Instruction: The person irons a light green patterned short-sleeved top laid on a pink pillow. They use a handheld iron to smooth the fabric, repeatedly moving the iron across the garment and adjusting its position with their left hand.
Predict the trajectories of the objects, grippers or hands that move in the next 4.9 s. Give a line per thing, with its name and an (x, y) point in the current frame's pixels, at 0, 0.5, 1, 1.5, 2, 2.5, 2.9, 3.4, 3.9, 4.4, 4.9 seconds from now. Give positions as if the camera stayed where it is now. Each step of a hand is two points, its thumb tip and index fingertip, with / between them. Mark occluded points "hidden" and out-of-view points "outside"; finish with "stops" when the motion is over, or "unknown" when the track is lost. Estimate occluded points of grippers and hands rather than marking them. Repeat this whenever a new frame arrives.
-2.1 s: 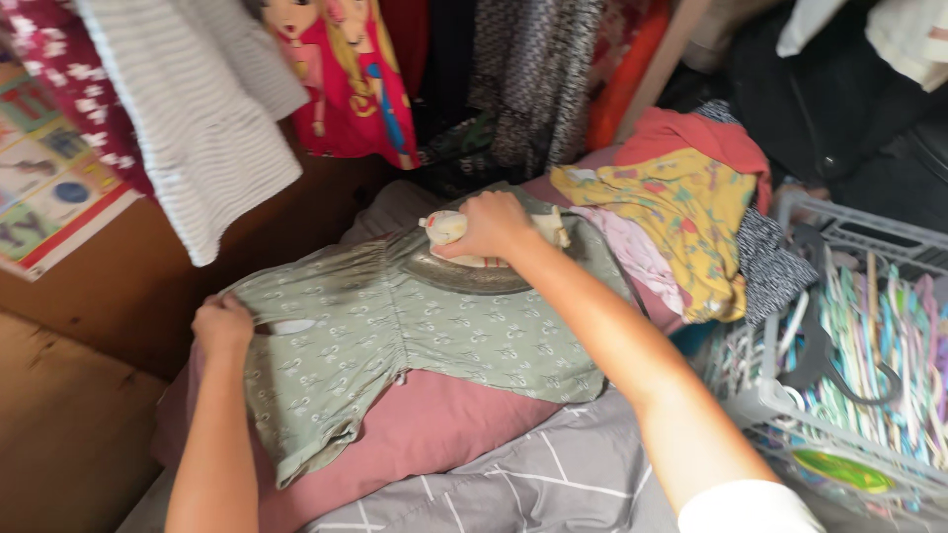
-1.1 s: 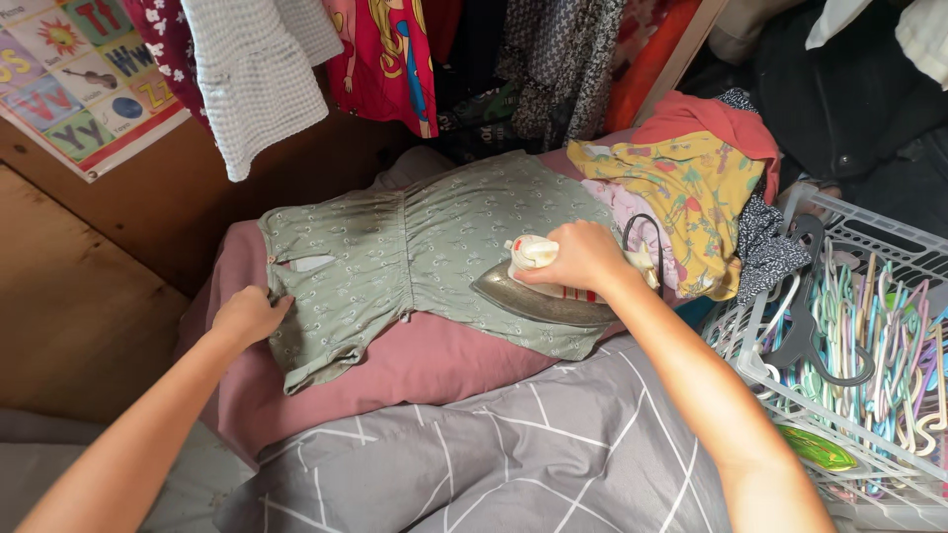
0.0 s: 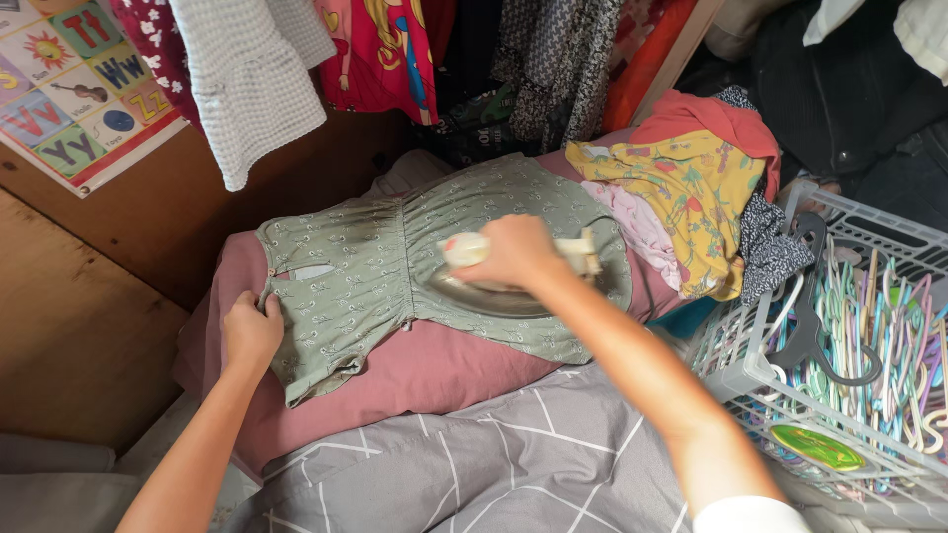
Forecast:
cream and metal clothes iron: (511, 275) (554, 281) (503, 274) (576, 265) (417, 272) (348, 297) (343, 292) (331, 301) (330, 306) (347, 296) (376, 279)
light green patterned top: (422, 272) (426, 268) (417, 275) (419, 273) (438, 263) (446, 267) (448, 262) (445, 265) (442, 266) (444, 269) (425, 265)
left hand: (273, 295)/(265, 306) (264, 295)/(260, 308) (279, 286)/(260, 301) (268, 283)/(259, 301) (271, 303)/(254, 317) (251, 321)/(241, 319) (253, 321)/(249, 318) (245, 321)/(244, 321) (236, 327)/(239, 330) (241, 326)/(242, 329) (226, 326)/(224, 332)
right hand: (455, 277)/(495, 251) (514, 274)/(542, 257) (445, 283)/(481, 255) (532, 254)/(571, 239) (366, 275)/(401, 247) (297, 319)/(329, 276) (289, 312)/(324, 274) (275, 315)/(316, 279) (286, 324)/(318, 286) (300, 312)/(324, 281) (321, 302)/(352, 265)

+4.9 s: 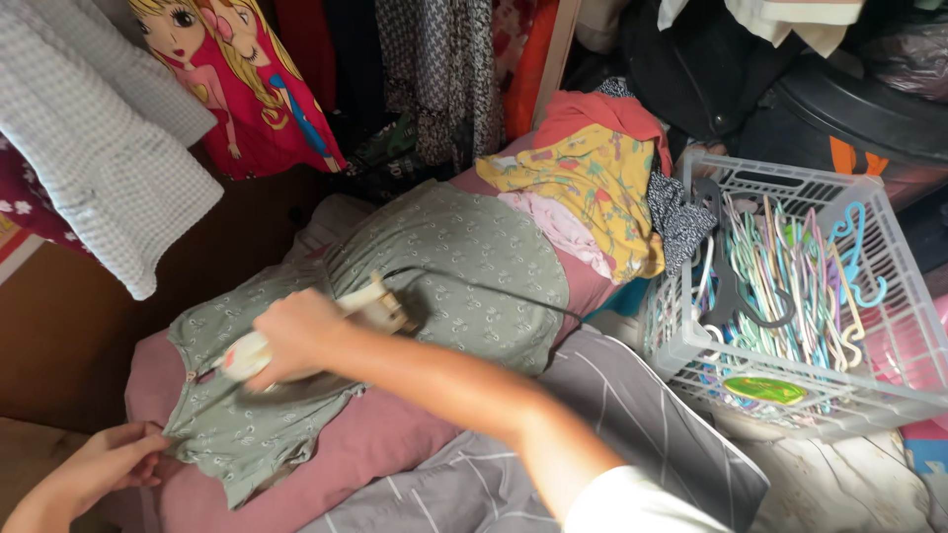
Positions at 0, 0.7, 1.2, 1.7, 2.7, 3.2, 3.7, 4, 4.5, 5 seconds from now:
cream and metal clothes iron: (314, 351) (330, 361) (341, 351) (398, 340) (450, 296) (322, 297) (298, 301) (341, 283) (268, 313) (369, 299)
light green patterned top: (373, 315) (384, 302) (393, 301) (385, 313) (368, 322) (377, 329) (377, 327) (384, 328) (388, 305) (381, 331)
left hand: (163, 439)/(163, 446) (178, 444)/(177, 456) (204, 422)/(187, 440) (210, 344)/(198, 355) (205, 356)/(195, 360) (198, 344)/(193, 352) (213, 330)/(207, 343) (208, 332)/(206, 341) (196, 345)/(199, 357) (211, 348)/(208, 358)
right hand: (257, 392)/(285, 343) (265, 399)/(297, 349) (277, 385)/(309, 341) (340, 362)/(370, 323) (389, 302)/(424, 271) (256, 305)/(300, 281) (236, 321)/(271, 283) (280, 294)/(318, 264) (200, 328)/(229, 288) (332, 324)/(357, 286)

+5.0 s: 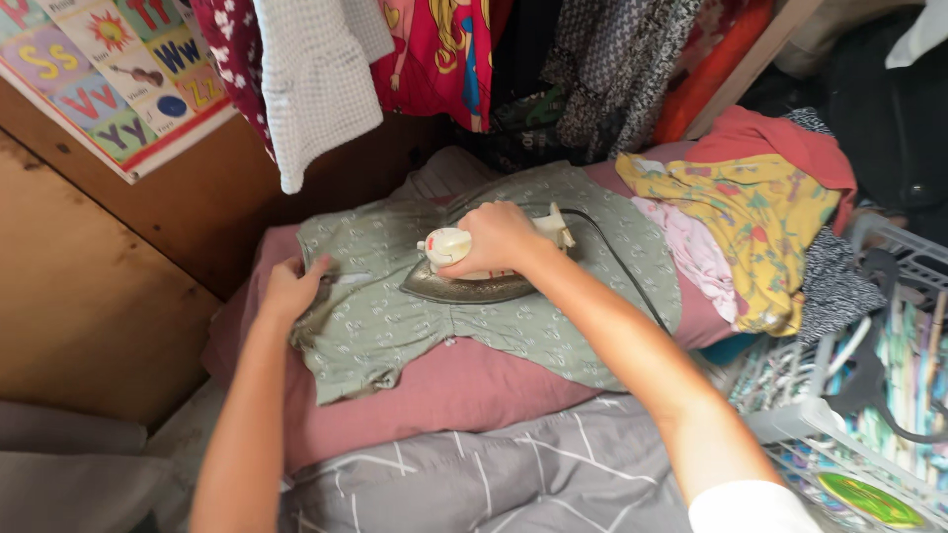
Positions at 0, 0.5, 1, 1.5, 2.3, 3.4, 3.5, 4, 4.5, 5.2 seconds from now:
cream and metal clothes iron: (486, 266) (391, 316) (475, 295) (395, 306) (382, 315) (590, 311) (612, 313) (567, 316) (597, 311) (597, 279)
light green patterned top: (471, 296) (489, 284) (479, 275) (486, 279) (480, 282) (465, 290) stops
left hand: (325, 259)/(318, 266) (301, 304)/(286, 307) (288, 312)/(275, 323) (282, 313)/(271, 319) (278, 322)/(270, 324) (269, 319)/(261, 323) (271, 316)/(263, 321) (324, 267)/(305, 279) (311, 267)/(299, 281) (314, 271)/(301, 279)
right hand: (447, 279)/(476, 250) (343, 338)/(381, 298) (425, 301)/(458, 272) (343, 322)/(381, 283) (333, 334)/(363, 295) (529, 311)/(567, 279) (561, 311)/(602, 282) (514, 317)/(554, 291) (541, 308)/(576, 285) (546, 267)/(586, 251)

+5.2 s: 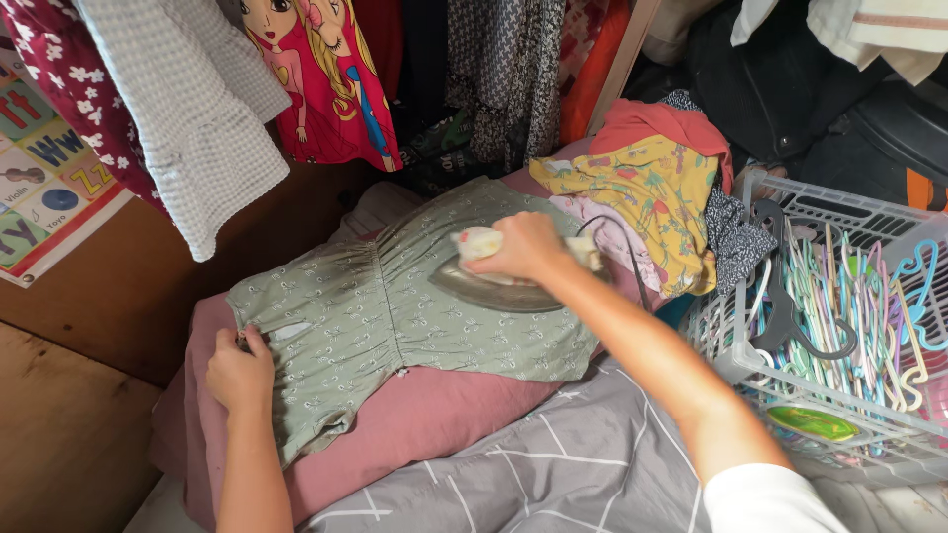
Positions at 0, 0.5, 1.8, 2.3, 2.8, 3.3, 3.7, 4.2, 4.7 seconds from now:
cream and metal clothes iron: (517, 271) (514, 231) (525, 303) (528, 345) (572, 342) (512, 335) (544, 313) (542, 309) (456, 316)
light green patterned top: (409, 305) (410, 301) (402, 304) (408, 304) (414, 306) (409, 317) (413, 321) (417, 330) (407, 353)
left hand: (251, 328)/(240, 339) (246, 326)/(236, 343) (243, 328)/(233, 342) (266, 361)/(245, 366) (235, 369)/(237, 380) (364, 416)/(348, 395) (348, 456)/(342, 420) (461, 412)/(457, 385) (321, 481)/(318, 458)
right hand: (468, 271)/(503, 248) (467, 230)/(502, 211) (485, 316)/(512, 286) (476, 357)/(507, 322) (522, 345)/(557, 314) (458, 340)/(497, 308) (519, 293)/(547, 280) (512, 293)/(552, 281) (417, 311)/(454, 281)

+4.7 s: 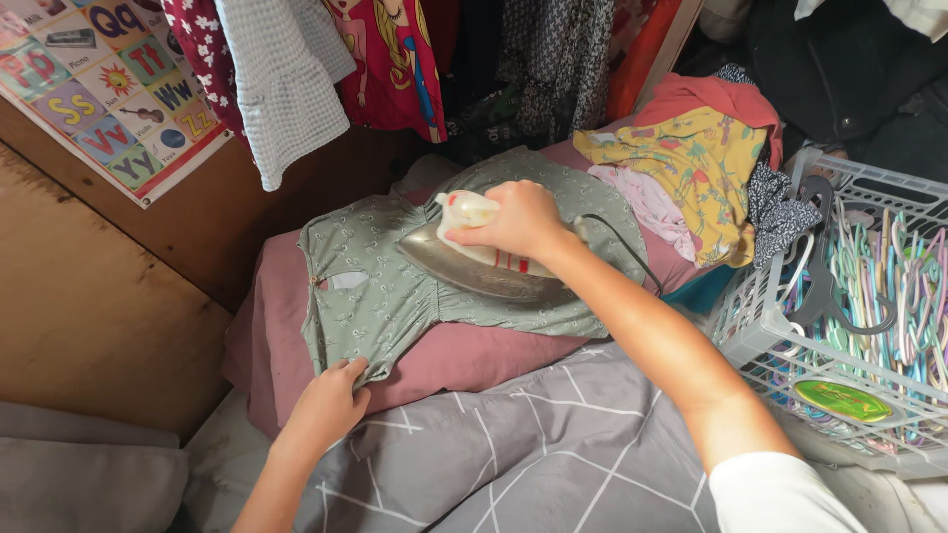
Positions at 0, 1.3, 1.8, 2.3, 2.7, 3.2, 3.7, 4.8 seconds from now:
cream and metal clothes iron: (487, 249) (387, 234) (393, 227) (395, 237) (429, 265) (424, 272) (386, 297) (423, 277)
light green patterned top: (441, 289) (454, 266) (452, 270) (451, 280) (462, 276) (453, 265) (466, 263) (467, 264)
left hand: (363, 388)/(361, 370) (302, 261)/(303, 276) (300, 264)/(306, 277) (294, 263)/(304, 274) (317, 309)/(304, 315) (287, 325)/(271, 323) (298, 355)/(286, 363) (296, 361)/(295, 370)
right hand: (453, 240)/(487, 219) (347, 240)/(371, 213) (355, 234)/(374, 206) (355, 245)/(377, 215) (398, 286)/(406, 257) (388, 288)/(403, 256) (350, 319)/(368, 282) (385, 300)/(405, 267)

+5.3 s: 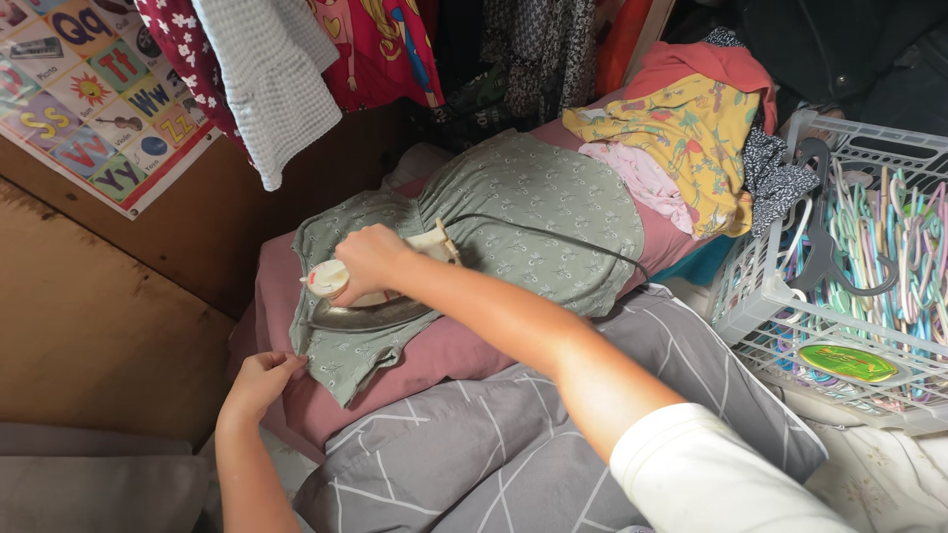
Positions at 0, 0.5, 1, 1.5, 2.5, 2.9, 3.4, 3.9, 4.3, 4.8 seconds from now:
cream and metal clothes iron: (381, 284) (409, 268) (386, 280) (377, 307) (517, 231) (542, 217) (560, 207) (499, 224) (525, 237) (574, 231)
light green patterned top: (464, 250) (469, 250) (466, 247) (464, 247) (438, 262) (439, 262) (441, 260) (442, 272) (442, 259) (448, 257)
left hand: (301, 360)/(301, 367) (307, 357)/(303, 368) (305, 358)/(301, 365) (304, 358)/(302, 371) (299, 362)/(286, 370) (313, 293)/(281, 309) (296, 280)/(286, 294) (294, 278)/(289, 293) (305, 296)/(297, 307) (295, 297)/(294, 306)
right hand: (341, 306)/(362, 271) (367, 289)/(390, 255) (349, 298)/(367, 262) (353, 335)/(363, 295) (471, 248)/(492, 216) (494, 223)/(517, 202) (518, 204)/(547, 183) (465, 243)/(486, 213) (484, 256)/(506, 224) (539, 245)/(566, 215)

